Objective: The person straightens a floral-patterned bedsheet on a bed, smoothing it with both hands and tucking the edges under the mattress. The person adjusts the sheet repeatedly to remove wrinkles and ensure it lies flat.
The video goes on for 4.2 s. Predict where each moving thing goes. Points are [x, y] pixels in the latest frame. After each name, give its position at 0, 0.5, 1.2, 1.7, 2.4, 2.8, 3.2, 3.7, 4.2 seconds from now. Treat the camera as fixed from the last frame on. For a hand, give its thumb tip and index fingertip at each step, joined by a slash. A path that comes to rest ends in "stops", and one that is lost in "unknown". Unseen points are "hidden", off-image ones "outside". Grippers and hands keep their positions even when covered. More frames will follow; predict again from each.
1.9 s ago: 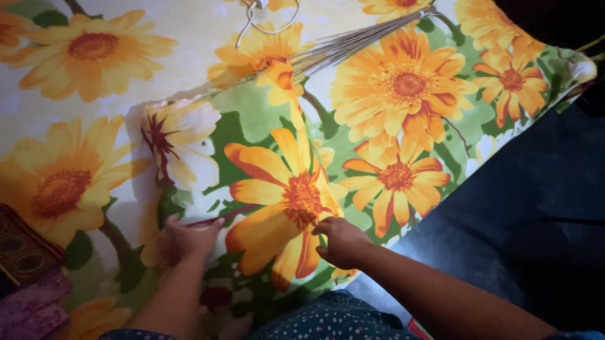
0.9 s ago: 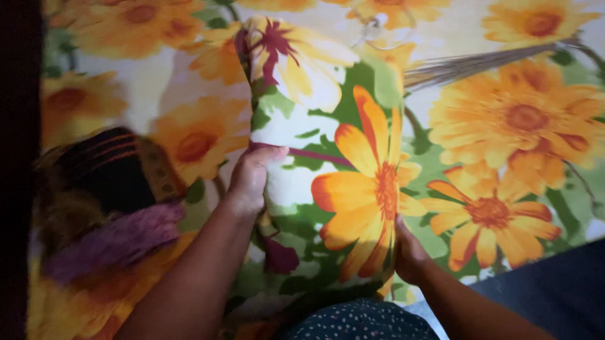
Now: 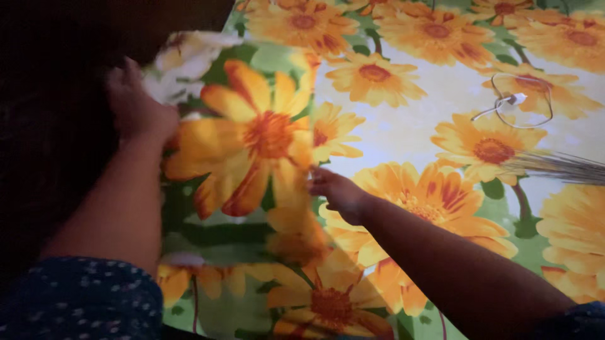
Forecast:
floral pillow: [236, 151] [221, 160] [212, 148] [225, 149] [280, 142] [280, 142] hidden hidden hidden
left hand: [174, 102]/[125, 59] [238, 213]/[213, 193] [192, 170]/[200, 170] [254, 188]/[233, 176] [464, 204]/[456, 210] [594, 299]/[589, 295] outside [540, 325]/[532, 284] outside
right hand: [309, 187]/[307, 176] [359, 231]/[357, 226] [348, 243]/[347, 238] [399, 246]/[397, 243] [455, 267]/[499, 245] [548, 338]/[585, 307] outside outside outside

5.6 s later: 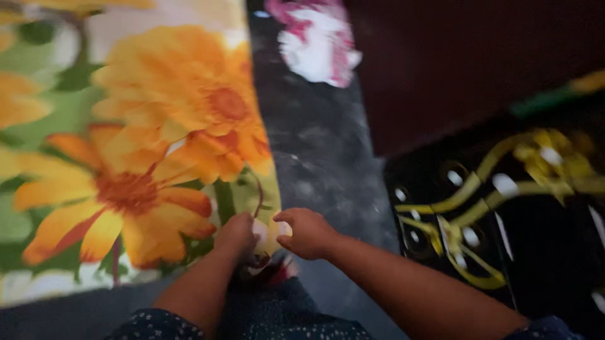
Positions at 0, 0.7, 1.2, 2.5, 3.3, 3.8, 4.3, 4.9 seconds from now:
floral bedsheet: [128, 142] [178, 142] [152, 140] [179, 83] [171, 72] [158, 76] [169, 81] [178, 108]
left hand: [258, 238]/[251, 226] [265, 252]/[260, 247] [275, 250]/[272, 245] [279, 253]/[272, 250] [275, 249]/[267, 256] [280, 243]/[272, 256] [285, 256]/[273, 263] [314, 277]/[301, 282]
right hand: [280, 241]/[277, 219] [306, 227]/[287, 217] [295, 220]/[282, 211] [285, 175]/[271, 186] [265, 163]/[262, 175] [264, 159]/[260, 174] [269, 156]/[264, 173] [294, 170]/[278, 169]

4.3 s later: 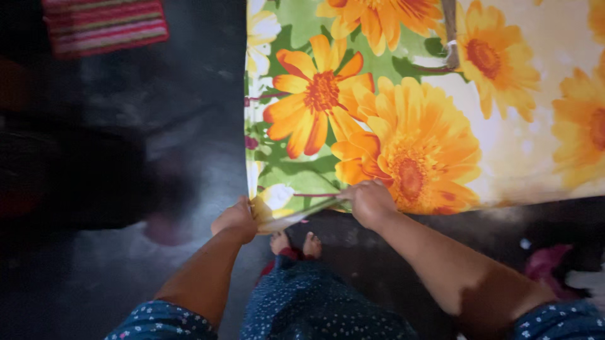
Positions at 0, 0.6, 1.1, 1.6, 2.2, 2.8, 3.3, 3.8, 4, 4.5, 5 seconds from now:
floral bedsheet: [421, 104] [395, 121] [383, 126] [384, 127] [398, 129] [376, 132] [382, 132] [394, 121] [395, 120] [391, 121] [371, 130]
left hand: [252, 218]/[247, 207] [224, 251]/[222, 239] [220, 250]/[204, 245] [224, 248]/[214, 237] [228, 244]/[222, 234] [253, 226]/[253, 224] [249, 141]/[247, 159] [260, 124]/[273, 125] [259, 117]/[276, 122] [263, 123]/[278, 124] [204, 160]/[183, 152]
right hand: [357, 203]/[339, 199] [343, 233]/[343, 218] [369, 199]/[367, 211] [367, 217]/[369, 219] [355, 215]/[367, 201] [262, 233]/[264, 204] [263, 230]/[263, 227] [273, 226]/[268, 221] [275, 223]/[269, 217] [276, 226]/[270, 221] [284, 233]/[287, 232]

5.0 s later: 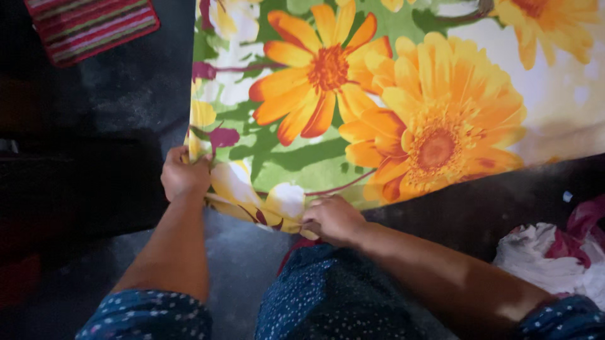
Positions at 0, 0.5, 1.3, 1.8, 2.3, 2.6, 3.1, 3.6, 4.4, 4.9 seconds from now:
floral bedsheet: [388, 99] [382, 102] [424, 88] [457, 70] [513, 30] [499, 37] [519, 19] [590, 3] [573, 55] outside
left hand: [211, 159]/[188, 153] [199, 187]/[181, 174] [285, 201]/[283, 195] [297, 195]/[290, 197] [298, 216]/[291, 207] [367, 209]/[359, 208] [461, 141]/[445, 130] [574, 127]/[553, 114] outside/[600, 112] outside/[596, 125]
right hand: [304, 228]/[307, 226] [351, 206]/[351, 192] [338, 226]/[330, 197] [365, 213]/[362, 183] [458, 197]/[457, 175] [538, 174]/[537, 158] outside outside outside outside

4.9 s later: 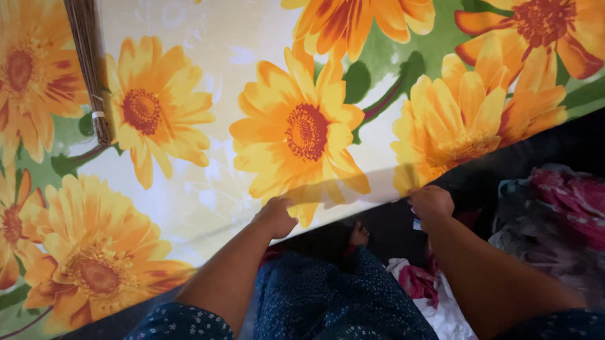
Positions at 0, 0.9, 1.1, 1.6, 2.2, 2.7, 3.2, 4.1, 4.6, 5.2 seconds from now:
floral bedsheet: [255, 118] [258, 93] [258, 88] [241, 82] [245, 140] [252, 146] [267, 148] [181, 158] [128, 176] [135, 192]
left hand: [296, 222]/[289, 202] [266, 166]/[268, 143] [259, 170]/[260, 140] [239, 170]/[243, 159] [259, 226]/[264, 202] [270, 222]/[269, 208] [274, 225]/[274, 222] [171, 218]/[171, 210] [98, 243]/[74, 231] [122, 235]/[99, 210]
right hand: [413, 190]/[414, 197] [401, 175]/[415, 173] [390, 160]/[398, 125] [361, 151]/[368, 137] [306, 200]/[286, 184] [324, 223]/[308, 209] [332, 226]/[324, 209] [213, 223]/[214, 202] [147, 240]/[136, 208] [155, 208]/[156, 172]

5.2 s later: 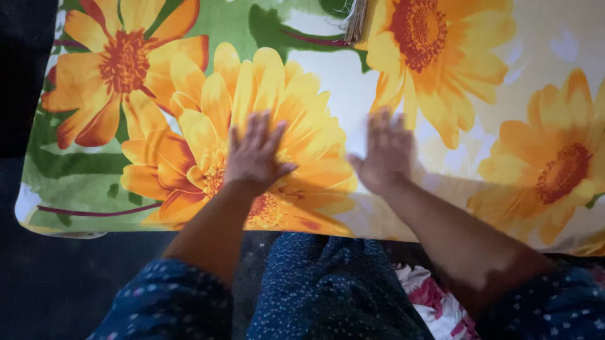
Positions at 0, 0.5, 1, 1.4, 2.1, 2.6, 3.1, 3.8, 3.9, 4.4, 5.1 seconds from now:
floral bedsheet: [321, 118] [338, 126] [334, 110] [352, 56] [300, 57] [310, 74] [290, 80] [290, 107] [287, 108] [268, 153] [239, 140]
left hand: [297, 166]/[281, 118] [240, 181]/[194, 145] [183, 197]/[188, 180] [154, 124]/[159, 113] [192, 111]/[208, 67] [122, 135]/[95, 118] [51, 165]/[37, 174] [55, 186]/[66, 190] [46, 194]/[70, 202] [51, 227]/[43, 222] [86, 189]/[77, 155]
right hand: [349, 156]/[374, 116] [355, 160]/[377, 121] [314, 203]/[310, 160] [296, 154]/[311, 122] [228, 157]/[239, 115] [284, 114]/[317, 84] [219, 159]/[217, 131] [222, 195]/[223, 165] [223, 202]/[223, 173] [196, 267]/[197, 238] [173, 233]/[174, 222]

